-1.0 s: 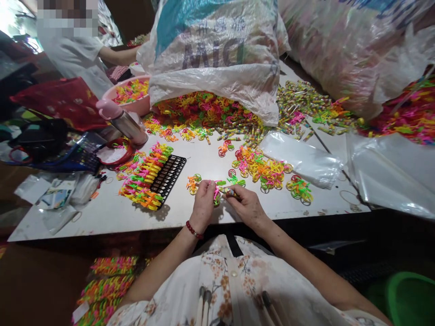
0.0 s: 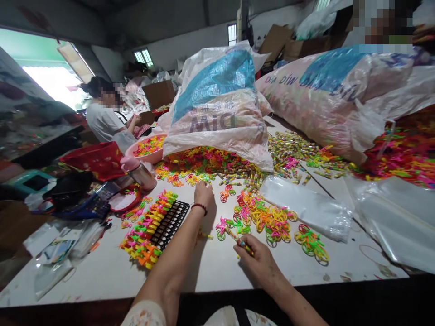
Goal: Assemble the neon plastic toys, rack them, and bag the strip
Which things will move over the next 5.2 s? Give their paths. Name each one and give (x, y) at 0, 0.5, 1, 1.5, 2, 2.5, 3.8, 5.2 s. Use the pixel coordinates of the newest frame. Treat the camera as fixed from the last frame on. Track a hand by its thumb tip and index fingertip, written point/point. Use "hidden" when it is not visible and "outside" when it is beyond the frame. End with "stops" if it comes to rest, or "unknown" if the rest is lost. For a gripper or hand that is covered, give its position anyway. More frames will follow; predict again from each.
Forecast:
striped gold blowout tube: hidden hidden hidden hidden hidden hidden (254, 281) (232, 262)
left hand: (211, 185)/(208, 186) (212, 191)/(205, 191) (207, 213)/(203, 209) (204, 170)/(195, 167) (215, 180)/(207, 174) (201, 188)/(200, 182) (201, 182)/(197, 186) (211, 246)/(211, 251)
right hand: (238, 246)/(240, 250) (235, 237)/(234, 238) (232, 250)/(231, 254) (242, 194)/(236, 197) (228, 184)/(223, 182) (229, 188)/(225, 187) (246, 268)/(242, 272) (228, 266)/(227, 263)

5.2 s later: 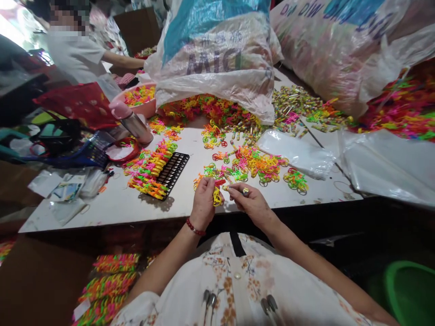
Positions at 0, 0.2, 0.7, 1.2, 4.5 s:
red toy bicycle with yellow wheels: (217, 191) (220, 192) (220, 191) hidden (196, 176)
striped gold blowout tube: (232, 188) (233, 190) (232, 192) (231, 201) hidden
right hand: (229, 189)/(227, 191) (227, 193)/(226, 190) (228, 195)/(224, 189) (226, 198)/(219, 195) (246, 187)/(238, 175)

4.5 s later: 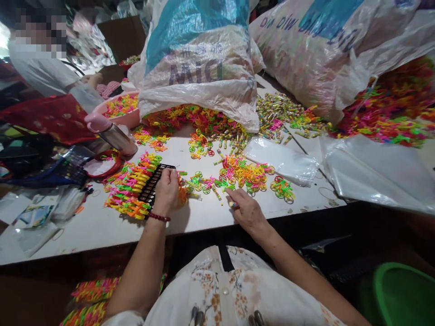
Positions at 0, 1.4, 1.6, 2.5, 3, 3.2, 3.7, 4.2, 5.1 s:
green toy bicycle with red wheels: (224, 185) (205, 192) (214, 198) (211, 196) (212, 196) (212, 197) (211, 199) (212, 198) (179, 180)
striped gold blowout tube: (230, 200) (222, 194) (224, 198) (221, 198) (221, 200) (221, 200) (218, 205) (222, 199) (191, 193)
left hand: (176, 172)/(176, 174) (208, 194)/(208, 188) (209, 197)/(216, 193) (209, 188)/(208, 191) (210, 189)/(209, 194) (211, 189)/(209, 195) (209, 190)/(207, 197) (209, 188)/(208, 195) (183, 174)/(182, 174)
right hand: (232, 200)/(223, 187) (218, 196)/(218, 200) (215, 200)/(215, 202) (216, 200)/(214, 202) (217, 202)/(214, 202) (216, 203)/(213, 202) (213, 205)/(210, 205) (217, 200)/(215, 204) (226, 182)/(225, 184)

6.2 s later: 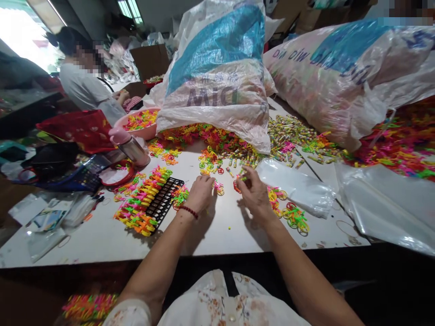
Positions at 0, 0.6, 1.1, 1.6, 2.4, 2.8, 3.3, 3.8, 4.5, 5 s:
pink toy bicycle with yellow wheels: (217, 187) (222, 193) (222, 219) (214, 218) (218, 222) (216, 216) (216, 209) (214, 201) hidden hidden
striped gold blowout tube: (242, 177) (250, 205) (234, 221) (225, 221) (224, 227) (221, 222) (222, 210) (221, 207) hidden hidden
left hand: (212, 190)/(217, 185) (223, 193)/(225, 194) (214, 212)/(217, 203) (211, 207)/(213, 212) (213, 211)/(214, 208) (212, 205)/(212, 203) (216, 198)/(213, 207) (211, 191)/(210, 200) (207, 171)/(207, 171) (219, 169)/(214, 165)
right hand: (237, 181)/(238, 174) (248, 207)/(245, 210) (224, 223)/(226, 225) (225, 223)/(221, 223) (225, 228)/(220, 232) (221, 224)/(216, 226) (221, 212)/(218, 214) (221, 199)/(222, 207) (226, 165)/(224, 164) unknown

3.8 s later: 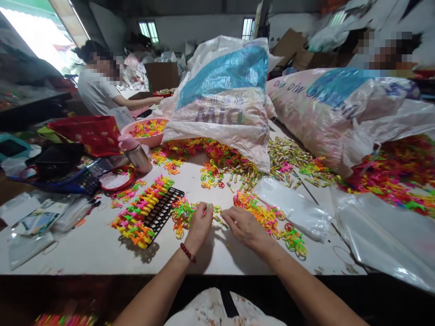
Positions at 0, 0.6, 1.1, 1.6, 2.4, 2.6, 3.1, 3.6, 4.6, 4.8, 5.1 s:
yellow toy bicycle with green wheels: hidden hidden hidden (203, 181) (213, 214) (212, 216) (214, 222) (219, 223) hidden hidden hidden
striped gold blowout tube: hidden hidden hidden hidden (225, 220) (220, 225) (225, 226) (228, 232) (220, 225) stops
striped gold blowout tube: hidden hidden hidden hidden hidden hidden hidden hidden (236, 242) (233, 236) (231, 249)
left hand: (213, 205)/(210, 214) (209, 184)/(209, 184) (221, 183)/(216, 179) (208, 185)/(205, 179) (212, 209)/(211, 211) (211, 210)/(207, 210) (213, 210)/(211, 211) (218, 214)/(215, 213) (209, 178)/(209, 179) (212, 169)/(208, 166) (219, 178)/(212, 168)
right hand: (223, 214)/(223, 223) (227, 180)/(225, 178) unknown

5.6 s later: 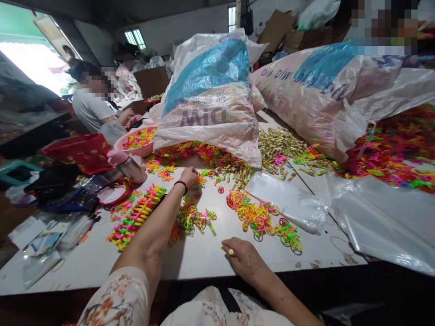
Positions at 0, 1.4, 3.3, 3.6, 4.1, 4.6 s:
orange and green toy bicycle: (198, 178) (222, 217) (223, 228) (219, 226) (196, 219) (201, 225)
striped gold blowout tube: (228, 250) (239, 222) (229, 236) (221, 238) (207, 228) (207, 228)
left hand: (198, 177)/(198, 176) (217, 209)/(221, 214) unknown
right hand: (226, 248)/(222, 253) (240, 214)/(230, 215) (229, 230)/(229, 245) (221, 235)/(225, 251) (212, 209)/(208, 207) (197, 192)/(196, 193)

